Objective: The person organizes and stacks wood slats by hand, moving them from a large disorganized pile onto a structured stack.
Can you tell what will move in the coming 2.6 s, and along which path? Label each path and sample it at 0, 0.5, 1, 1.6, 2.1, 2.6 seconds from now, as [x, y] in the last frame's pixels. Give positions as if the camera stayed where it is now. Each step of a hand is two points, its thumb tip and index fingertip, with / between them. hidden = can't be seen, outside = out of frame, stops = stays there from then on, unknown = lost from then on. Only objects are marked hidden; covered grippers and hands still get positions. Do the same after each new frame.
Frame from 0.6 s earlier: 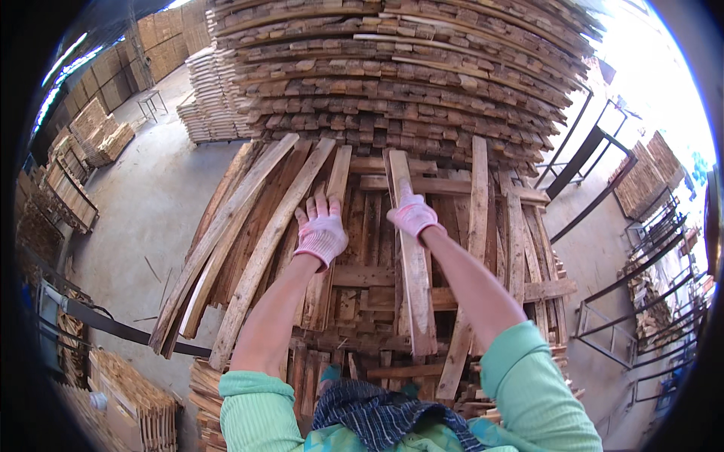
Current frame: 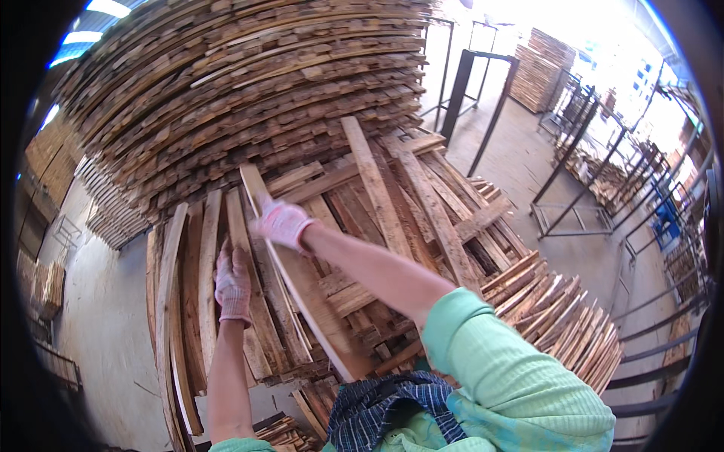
pale wood slat with reddish end: [299, 275] [452, 244] [441, 223] [378, 231] [299, 263] [424, 237]
long tan wood slat: [385, 215] [385, 215] [393, 243] [204, 326] [205, 322] [219, 313]
light brown wood slat: [438, 217] [438, 217] [401, 229] [360, 242] [288, 274] [294, 269]
left hand: [238, 249]/[226, 240] [369, 228]/[356, 199] [392, 224]/[365, 189] [218, 320]/[197, 288] [221, 306]/[206, 282] [228, 295]/[214, 272]
right hand: [256, 223]/[263, 200] [425, 211]/[430, 179] [419, 195]/[415, 180] [334, 208]/[333, 165] [263, 231]/[273, 202] [389, 199]/[401, 182]

